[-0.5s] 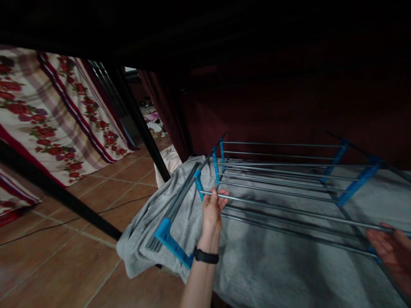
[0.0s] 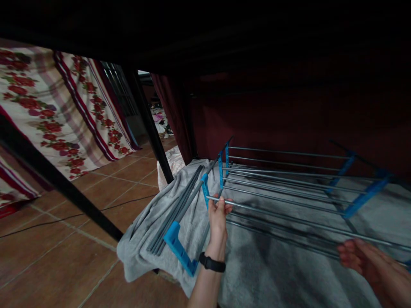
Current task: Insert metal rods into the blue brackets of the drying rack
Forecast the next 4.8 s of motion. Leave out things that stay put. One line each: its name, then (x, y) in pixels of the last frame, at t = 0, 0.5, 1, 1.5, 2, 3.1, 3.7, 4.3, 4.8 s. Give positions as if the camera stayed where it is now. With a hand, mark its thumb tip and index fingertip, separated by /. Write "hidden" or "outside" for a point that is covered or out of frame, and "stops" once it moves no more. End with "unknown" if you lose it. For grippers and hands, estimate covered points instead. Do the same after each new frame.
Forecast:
left hand: (223, 195)/(218, 196) (219, 197)/(221, 199) (209, 203)/(204, 199) (213, 204)/(209, 196) (211, 200)/(206, 192) (207, 195)/(206, 192) stops
right hand: (354, 241)/(345, 246) (210, 198)/(209, 197) (211, 197)/(210, 199) (210, 199)/(208, 199) (233, 170)/(231, 169) (239, 163)/(231, 158) (239, 163)/(231, 159) (238, 162)/(236, 160) (239, 161)/(235, 159)

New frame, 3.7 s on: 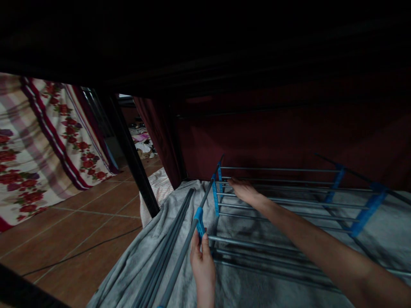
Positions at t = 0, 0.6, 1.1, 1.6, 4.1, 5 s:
gray metal rod: (281, 263) (281, 263) (281, 263) (290, 274) outside outside
left hand: (204, 235)/(201, 228) (203, 234)/(203, 228) (205, 233)/(201, 226) (255, 285)/(256, 272) unknown
right hand: (236, 187)/(226, 181) (235, 186)/(232, 183) (237, 185)/(232, 182) (305, 301)/(282, 281) unknown

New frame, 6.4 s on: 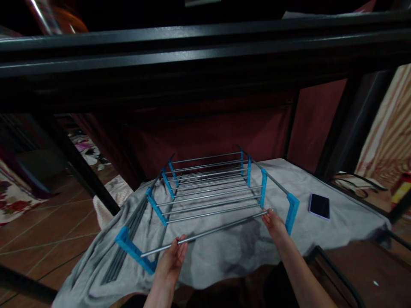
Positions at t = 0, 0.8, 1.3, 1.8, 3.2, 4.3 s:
gray metal rod: (213, 230) (215, 220) (197, 212) (203, 197) (219, 226) (222, 225)
left hand: (179, 242)/(178, 237) (197, 220)/(195, 220) (204, 212)/(201, 214) (211, 215)/(211, 213) (191, 238)/(198, 235) (166, 233)/(162, 235)
right hand: (265, 209)/(269, 211) (267, 219)/(269, 215) (250, 221)/(251, 221) (233, 232)/(236, 234) (263, 202)/(269, 206) unknown

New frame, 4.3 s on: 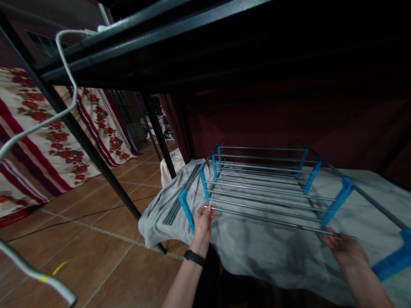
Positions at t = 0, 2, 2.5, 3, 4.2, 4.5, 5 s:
gray metal rod: (270, 222) (258, 211) (251, 205) (246, 205) (251, 228) (260, 230) (276, 227)
left hand: (212, 206)/(208, 206) (230, 196)/(227, 197) (237, 194)/(234, 194) (236, 197)/(231, 198) unknown

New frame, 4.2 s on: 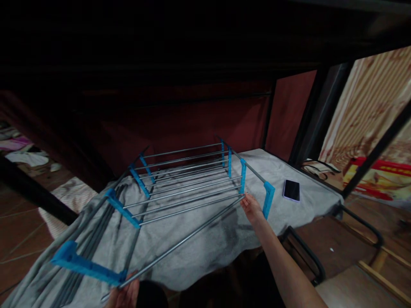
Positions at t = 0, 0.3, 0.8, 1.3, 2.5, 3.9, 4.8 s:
gray metal rod: (189, 236) (196, 234) (208, 222) (198, 221) (241, 183) (207, 219) (207, 226)
right hand: (244, 194)/(248, 196) (245, 200)/(247, 199) (245, 206)/(246, 202) (243, 206)/(244, 201) (226, 208)/(228, 204) (246, 204)/(247, 203) (250, 208)/(251, 206)

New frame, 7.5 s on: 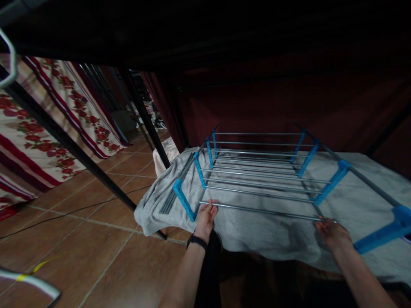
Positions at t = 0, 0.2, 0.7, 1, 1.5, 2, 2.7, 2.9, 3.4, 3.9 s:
gray metal rod: (263, 211) (264, 211) (263, 211) (262, 211) (252, 209) (242, 205) (247, 207) (249, 209) (253, 210) (247, 209)
left hand: (213, 202)/(211, 203) (213, 203)/(212, 202) (216, 202)/(215, 203) (216, 203)/(215, 203) (216, 205)/(216, 201) (217, 206)/(218, 201) (220, 205)/(220, 203) (221, 205)/(221, 203) (224, 206)/(223, 204) (225, 206)/(223, 205)

